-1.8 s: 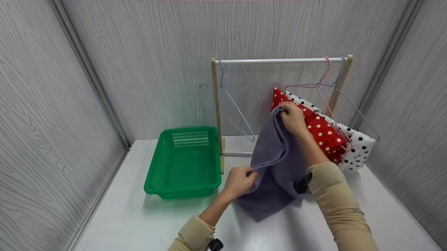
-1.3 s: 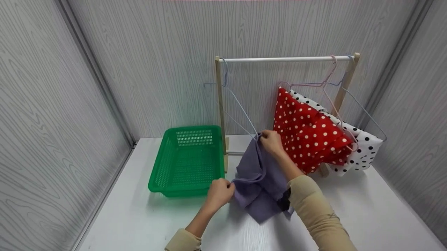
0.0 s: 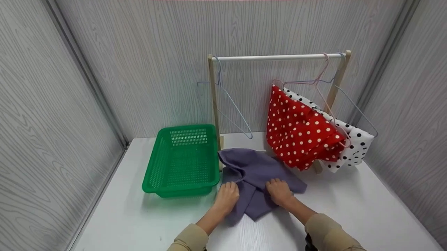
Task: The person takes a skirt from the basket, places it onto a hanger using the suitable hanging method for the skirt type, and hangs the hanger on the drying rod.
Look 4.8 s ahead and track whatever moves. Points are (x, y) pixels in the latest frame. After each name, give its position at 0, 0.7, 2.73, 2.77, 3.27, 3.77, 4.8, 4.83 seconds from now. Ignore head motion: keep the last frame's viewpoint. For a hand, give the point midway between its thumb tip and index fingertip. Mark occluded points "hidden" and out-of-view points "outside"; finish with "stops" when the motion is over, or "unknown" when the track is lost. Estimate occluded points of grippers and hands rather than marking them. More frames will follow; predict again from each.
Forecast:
purple skirt: (256, 180) (255, 178) (262, 186) (262, 186) (264, 186) (272, 191) stops
left hand: (230, 184) (223, 176) (230, 197) (229, 197) (230, 198) (236, 195) (235, 166) (234, 165)
right hand: (268, 184) (279, 151) (292, 197) (290, 197) (298, 201) (305, 199) (278, 199) (278, 199)

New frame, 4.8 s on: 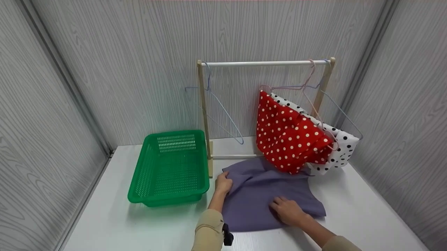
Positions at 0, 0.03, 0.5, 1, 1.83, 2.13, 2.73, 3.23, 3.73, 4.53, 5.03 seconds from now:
light blue wire hanger: (216, 111) (216, 111) (216, 111) (216, 111) (216, 111) (216, 111) (216, 111) (218, 112) (217, 103) (233, 123) (228, 148)
right hand: (270, 204) (270, 204) (270, 205) (278, 208) (275, 205) (273, 203) (274, 203) (275, 203) (275, 201) (271, 200) (232, 211)

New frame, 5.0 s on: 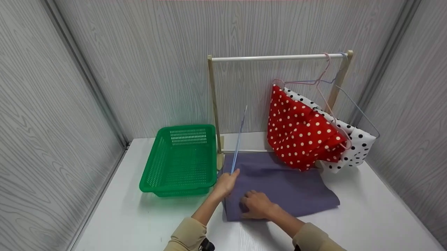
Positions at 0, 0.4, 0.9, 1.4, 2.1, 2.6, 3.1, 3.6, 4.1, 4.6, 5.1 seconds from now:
purple skirt: (275, 186) (275, 185) (285, 182) (281, 173) (281, 183) (275, 186) (275, 186) (275, 187) (276, 189) (272, 186) (270, 187)
light blue wire hanger: (238, 143) (231, 144) (226, 148) (227, 150) (238, 164) (240, 172) (243, 175) (245, 180) (255, 186) (267, 185) (277, 183)
left hand: (233, 170) (230, 174) (225, 176) (227, 180) (237, 192) (239, 202) (236, 195) (228, 176) (227, 167) (224, 156) (219, 159)
right hand: (241, 205) (233, 205) (249, 178) (271, 152) (250, 175) (246, 177) (250, 153) (249, 160) (253, 167) (265, 164) (276, 162)

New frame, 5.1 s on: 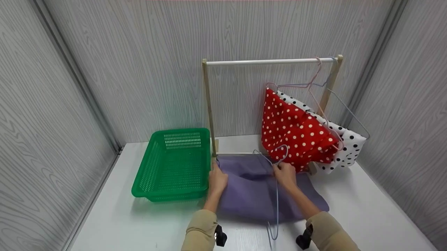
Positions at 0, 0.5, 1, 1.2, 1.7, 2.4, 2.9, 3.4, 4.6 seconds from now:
purple skirt: (265, 189) (266, 189) (263, 192) (262, 192) (258, 188) (257, 186) (256, 184) (256, 185) hidden
light blue wire hanger: (272, 185) (279, 184) (281, 178) (278, 176) (269, 167) (278, 165) (277, 162) (275, 161) hidden
left hand: (215, 162) (217, 168) (221, 179) (229, 175) (244, 173) (221, 170) (190, 185) (186, 189) unknown
right hand: (271, 164) (277, 163) (276, 156) (271, 153) (258, 145) (266, 138) (268, 140) (267, 144) unknown

